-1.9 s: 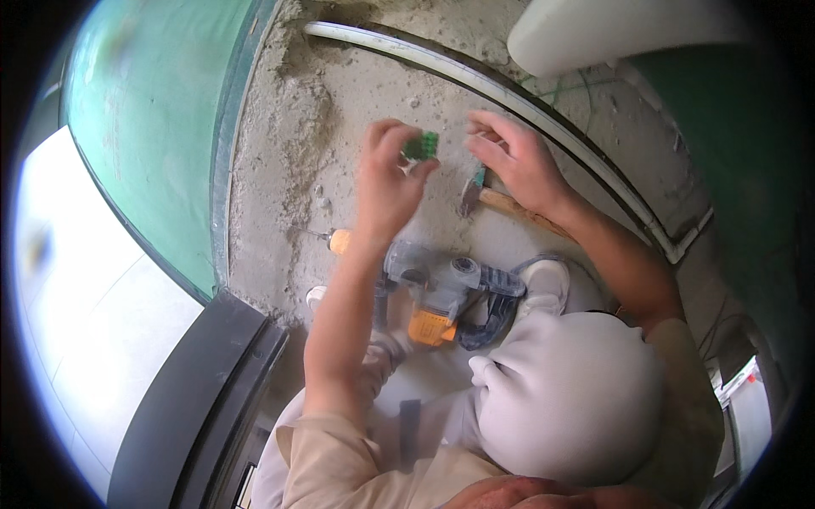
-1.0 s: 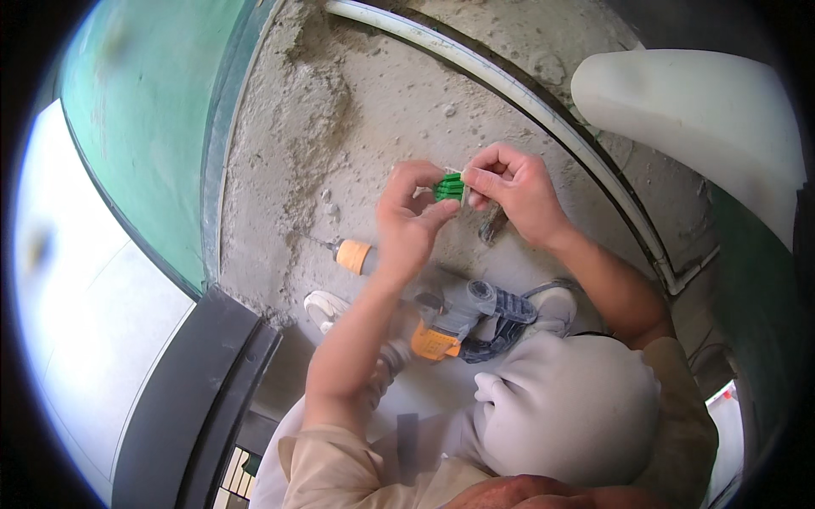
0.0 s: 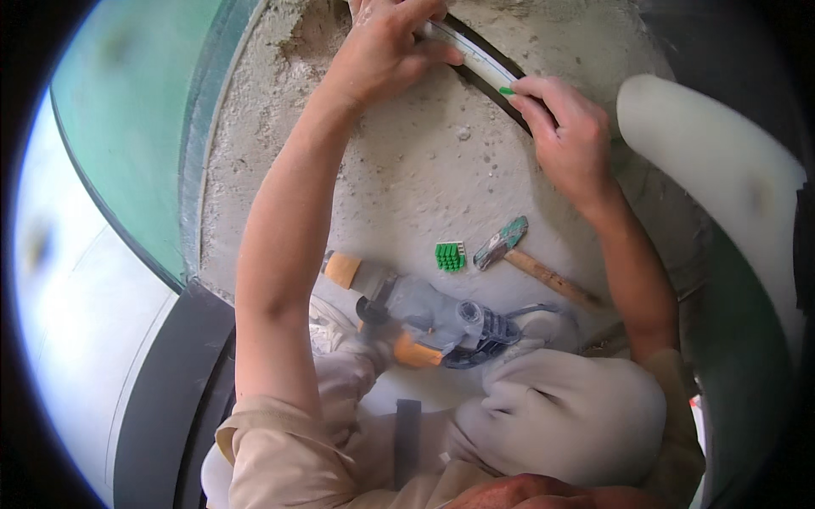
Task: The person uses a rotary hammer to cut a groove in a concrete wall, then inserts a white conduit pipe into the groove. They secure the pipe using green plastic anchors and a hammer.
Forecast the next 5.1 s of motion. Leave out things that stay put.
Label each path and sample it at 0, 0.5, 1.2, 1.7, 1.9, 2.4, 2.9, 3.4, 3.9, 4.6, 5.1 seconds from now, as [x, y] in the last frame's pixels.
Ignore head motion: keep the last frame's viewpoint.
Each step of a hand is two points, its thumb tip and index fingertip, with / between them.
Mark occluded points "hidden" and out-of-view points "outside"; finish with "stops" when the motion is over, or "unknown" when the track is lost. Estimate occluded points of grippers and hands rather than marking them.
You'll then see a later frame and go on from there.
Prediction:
single green plastic anchor: [507, 92] [473, 78] hidden hidden hidden [469, 77] [469, 77] [469, 77] [469, 77] [469, 77] hidden
wooden-handled hammer: [528, 263] [528, 263] [528, 263] [528, 263] [528, 263] [525, 261] [467, 228] [392, 132] [416, 121] [421, 125] [425, 132]
white conduit pipe: [499, 79] [525, 66] [524, 45] [510, 61] [503, 62] [556, 127] [593, 202] [524, 104] stops
left hand: [453, 57]/[443, 18] [457, 49]/[436, 18] [457, 41]/[448, 12] [455, 51]/[437, 18] [457, 53]/[442, 13] [457, 47]/[443, 10] [496, 300]/[481, 235] [377, 161]/[365, 147] [393, 147]/[378, 136] stops
right hand: [519, 96]/[520, 86] [503, 88]/[492, 82] [496, 82]/[484, 76] [506, 99]/[479, 82] [502, 101]/[480, 83] [535, 280]/[538, 251] [468, 278]/[471, 233] [528, 124]/[532, 106] stops

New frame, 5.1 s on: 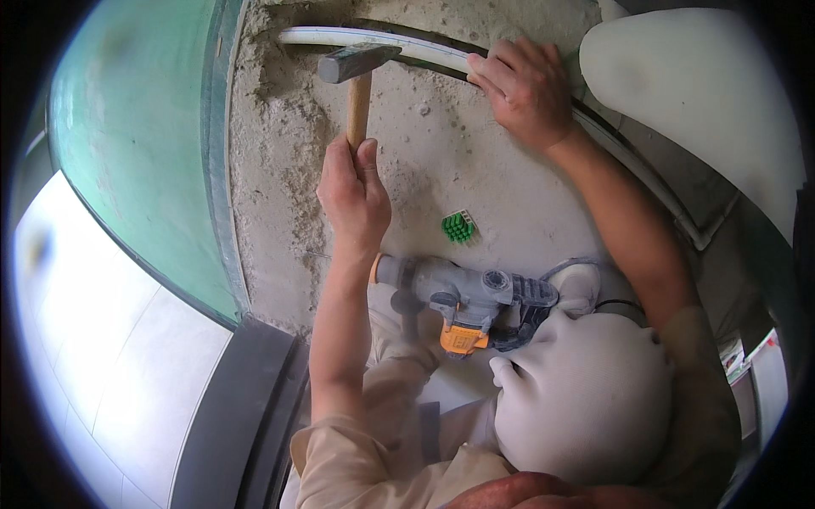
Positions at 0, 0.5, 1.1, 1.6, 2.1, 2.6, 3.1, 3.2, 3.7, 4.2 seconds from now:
wooden-handled hammer: [358, 112] [350, 151] [372, 199] stops
left hand: [370, 145]/[359, 139] [356, 179]/[339, 173] [435, 71]/[417, 65] [432, 71]/[418, 72] [433, 68]/[418, 63] [397, 69]/[392, 60] [408, 68]/[403, 58] [408, 67]/[401, 57] [408, 68]/[403, 61] [403, 69]/[396, 61]
right hand: [478, 81]/[474, 64] [475, 82]/[469, 63] [471, 73]/[470, 54] [469, 76]/[466, 50] [470, 74]/[465, 55] [467, 73]/[460, 51] [475, 72]/[465, 59] stops

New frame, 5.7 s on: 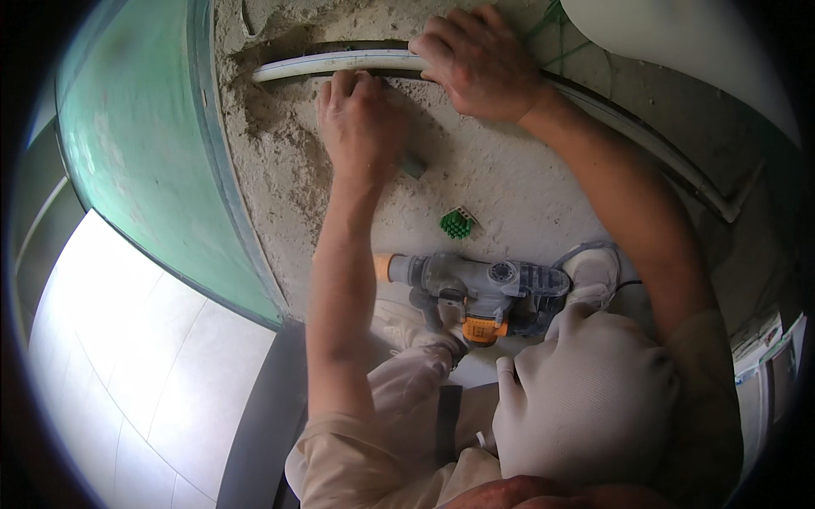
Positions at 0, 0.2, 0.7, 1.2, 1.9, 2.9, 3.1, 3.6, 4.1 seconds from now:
left hand: [380, 84]/[377, 80] [377, 79]/[371, 73] [380, 75]/[374, 71] [394, 74]/[385, 71] [402, 78]/[396, 71] [407, 93]/[400, 78] [421, 93]/[411, 75] stops

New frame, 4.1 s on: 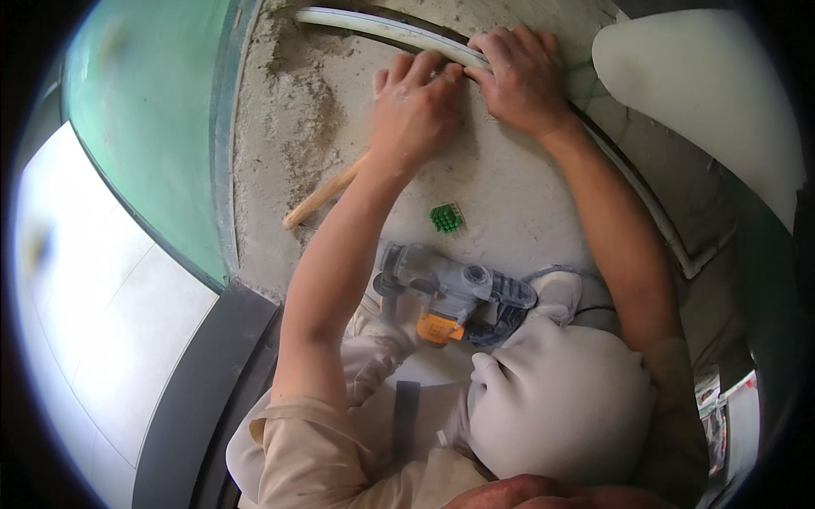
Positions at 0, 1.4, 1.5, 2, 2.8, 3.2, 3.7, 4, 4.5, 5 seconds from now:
wooden-handled hammer: [339, 185] [339, 185] [339, 185] [339, 185] [339, 185] [369, 162] [393, 107] [395, 108] [397, 111] [358, 159]
left hand: [450, 90]/[453, 70] [445, 88]/[447, 65] [439, 88]/[440, 67] [448, 66]/[439, 60] [394, 95]/[393, 79] [360, 182]/[361, 160] [375, 136]/[380, 118] [381, 134]/[385, 118] [383, 137]/[388, 119] [344, 173]/[344, 153]

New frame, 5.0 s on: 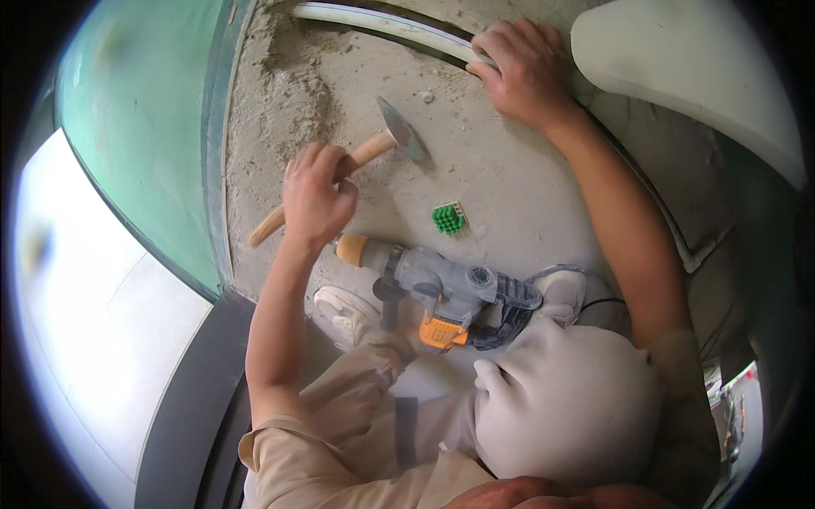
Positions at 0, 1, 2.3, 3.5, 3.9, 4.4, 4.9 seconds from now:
white conduit pipe: [467, 52] [465, 49] [459, 50] [460, 51] [471, 54] [432, 32] [432, 32]
left hand: [343, 172]/[343, 151] [436, 58]/[429, 54] [415, 50]/[413, 39] [412, 50]/[389, 29] [365, 134]/[363, 114] [430, 190]/[427, 175] [400, 277]/[394, 261]
right hand: [478, 65]/[478, 47] [476, 66]/[481, 50] [475, 66]/[477, 49] [472, 69]/[476, 48] [476, 65]/[481, 46] [518, 265]/[527, 249] [499, 300]/[497, 259]

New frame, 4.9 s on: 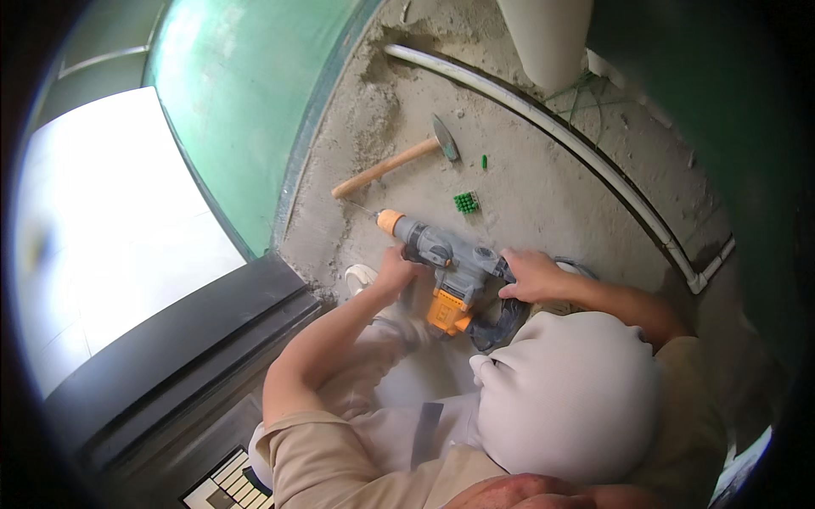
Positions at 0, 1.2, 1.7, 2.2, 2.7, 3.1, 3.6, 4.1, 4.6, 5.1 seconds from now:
gray and orange rotary hammer: [460, 262] [526, 82] [480, 73] [480, 70] [481, 68] [482, 72] [501, 69] [500, 68] [482, 74] [492, 72]
left hand: [425, 264]/[423, 253] [513, 126]/[519, 120] [495, 115]/[504, 111] [492, 112]/[501, 110] [501, 112]/[513, 103] [502, 111]/[511, 107] [518, 108]/[521, 99] [516, 107]/[518, 100] [508, 109]/[510, 102] [503, 101]/[508, 95]
right hand: [505, 295]/[509, 261] [605, 120]/outside [447, 69]/outside [432, 66]/outside [429, 57]/outside [450, 64]/outside [484, 55]/outside [474, 62]/outside [427, 78]/[417, 9] [486, 68]/outside

